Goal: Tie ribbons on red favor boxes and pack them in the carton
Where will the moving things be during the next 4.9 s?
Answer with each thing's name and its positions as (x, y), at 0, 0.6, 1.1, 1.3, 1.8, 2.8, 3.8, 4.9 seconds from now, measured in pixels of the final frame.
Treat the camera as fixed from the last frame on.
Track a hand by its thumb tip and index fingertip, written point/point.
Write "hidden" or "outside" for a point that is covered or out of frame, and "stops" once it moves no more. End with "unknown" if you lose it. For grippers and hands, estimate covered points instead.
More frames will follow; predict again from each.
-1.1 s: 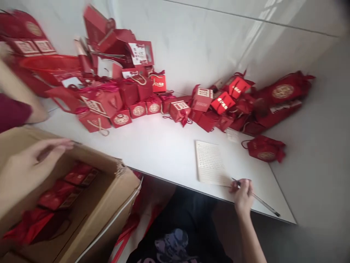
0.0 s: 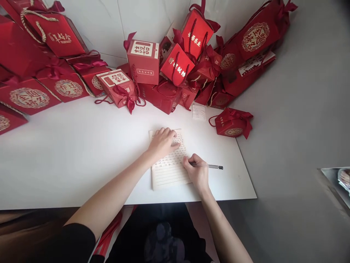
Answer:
clear pen with black cap: (207, 166) (207, 165) (213, 168) (218, 170) (224, 180) hidden hidden hidden
large red favor box with ribbon: (144, 62) (144, 62) (144, 62) (144, 62) (144, 62) (175, 160) (187, 163) (148, 181)
left hand: (177, 144)/(175, 138) (177, 144)/(174, 138) (177, 144)/(175, 139) (177, 142)/(176, 139) (145, 101)/(132, 84) (153, 171)/(115, 187) unknown
right hand: (185, 158)/(193, 168) (187, 159)/(194, 168) (191, 157)/(196, 167) (195, 154)/(197, 165) (192, 154)/(191, 163) unknown

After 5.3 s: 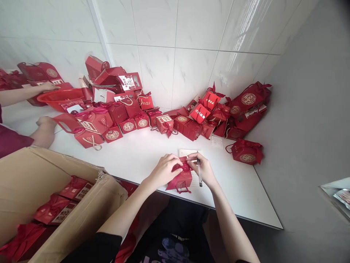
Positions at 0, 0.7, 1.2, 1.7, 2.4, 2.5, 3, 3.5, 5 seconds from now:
left hand: (180, 169)/(182, 167) (170, 184)/(169, 199) (168, 182)/(167, 193) (180, 167)/(183, 167) (182, 164)/(180, 169) (182, 164)/(180, 168) (181, 168)/(179, 169) (182, 169)/(180, 169) (173, 165)/(170, 161)
right hand: (187, 160)/(188, 159) (194, 152)/(197, 166) (186, 157)/(190, 164) (188, 170)/(190, 172) (188, 167)/(195, 178) (187, 171)/(195, 182) (189, 173)/(196, 186) (183, 188)/(184, 206) (189, 165)/(194, 175)

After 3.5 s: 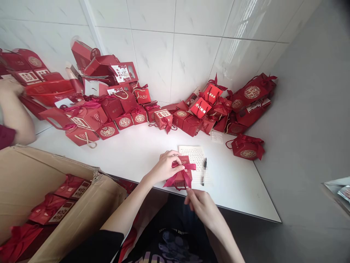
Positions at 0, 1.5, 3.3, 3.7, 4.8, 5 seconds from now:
clear pen with black cap: (204, 172) (204, 172) (204, 172) (203, 173) (202, 176) (215, 168)
large red favor box with ribbon: (179, 172) (178, 172) outside outside outside hidden
left hand: (183, 167)/(180, 167) (174, 164)/(170, 159) outside unknown
right hand: (184, 187)/(185, 205) (191, 163)/(195, 173) unknown

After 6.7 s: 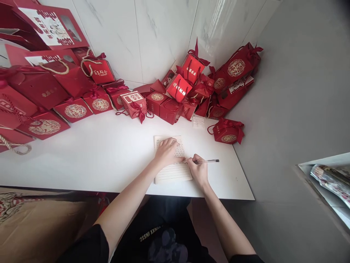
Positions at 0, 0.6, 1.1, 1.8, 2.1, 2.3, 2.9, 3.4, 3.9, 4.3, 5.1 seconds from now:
clear pen with black cap: (205, 161) (199, 166) (189, 162) stops
small red favor box with ribbon: (134, 104) (134, 104) (132, 104) (123, 153) (122, 168) (119, 170) (117, 171) (120, 167) stops
left hand: (183, 159)/(179, 146) (156, 121)/(155, 113) (132, 111)/(131, 99) (114, 144)/(115, 153) (101, 164)/(99, 167) (98, 162)/(98, 166) (95, 177)/(90, 179) (100, 171)/(102, 166) (102, 166)/(104, 168) (104, 170)/(105, 171) (101, 186)/(95, 186)
right hand: (191, 159)/(199, 165) (197, 155)/(195, 153) (199, 155)/(200, 146) (197, 157)/(197, 151) (168, 155)/(167, 152) (134, 153)/(137, 152) (128, 145)/(137, 152) (130, 145)/(138, 151) (130, 146)/(137, 152) (131, 145)/(137, 152) (140, 136)/(147, 143)

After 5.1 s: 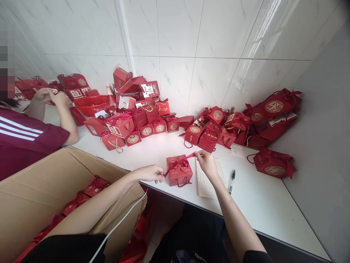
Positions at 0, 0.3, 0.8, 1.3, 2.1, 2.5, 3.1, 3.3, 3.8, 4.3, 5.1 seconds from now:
small red favor box with ribbon: (179, 170) (180, 171) (179, 170) (182, 169) (175, 174) (173, 177) (172, 179) (175, 180) stops
left hand: (166, 180)/(160, 180) (174, 170)/(172, 164) (172, 170)/(165, 176) (147, 176)/(141, 183) (163, 137)/(167, 130) (170, 168)/(166, 166) (168, 178)/(162, 180) (172, 184)/(163, 187) (172, 180)/(164, 184) (167, 173)/(159, 177) (166, 168)/(163, 171)
right hand: (195, 150)/(195, 157) (187, 160)/(191, 164) (184, 150)/(187, 158) (218, 135)/(219, 141) (194, 168)/(194, 171) (180, 177)/(189, 184) (185, 174)/(189, 179) (186, 173)/(190, 178) (187, 173)/(191, 179) (190, 174)/(194, 177) (182, 165)/(181, 172)

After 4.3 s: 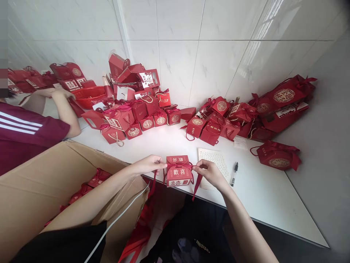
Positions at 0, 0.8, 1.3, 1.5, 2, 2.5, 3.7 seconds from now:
left hand: (169, 166)/(161, 170) (168, 161)/(165, 164) (169, 168)/(170, 164) (176, 167)/(175, 162) (175, 160)/(175, 163) (171, 169)/(167, 167) (169, 162)/(171, 164)
right hand: (193, 166)/(196, 170) (184, 159)/(184, 165) (177, 159)/(176, 165) (182, 158)/(181, 165) (184, 163)/(184, 171) (179, 161)/(177, 162) (176, 161)/(174, 161)

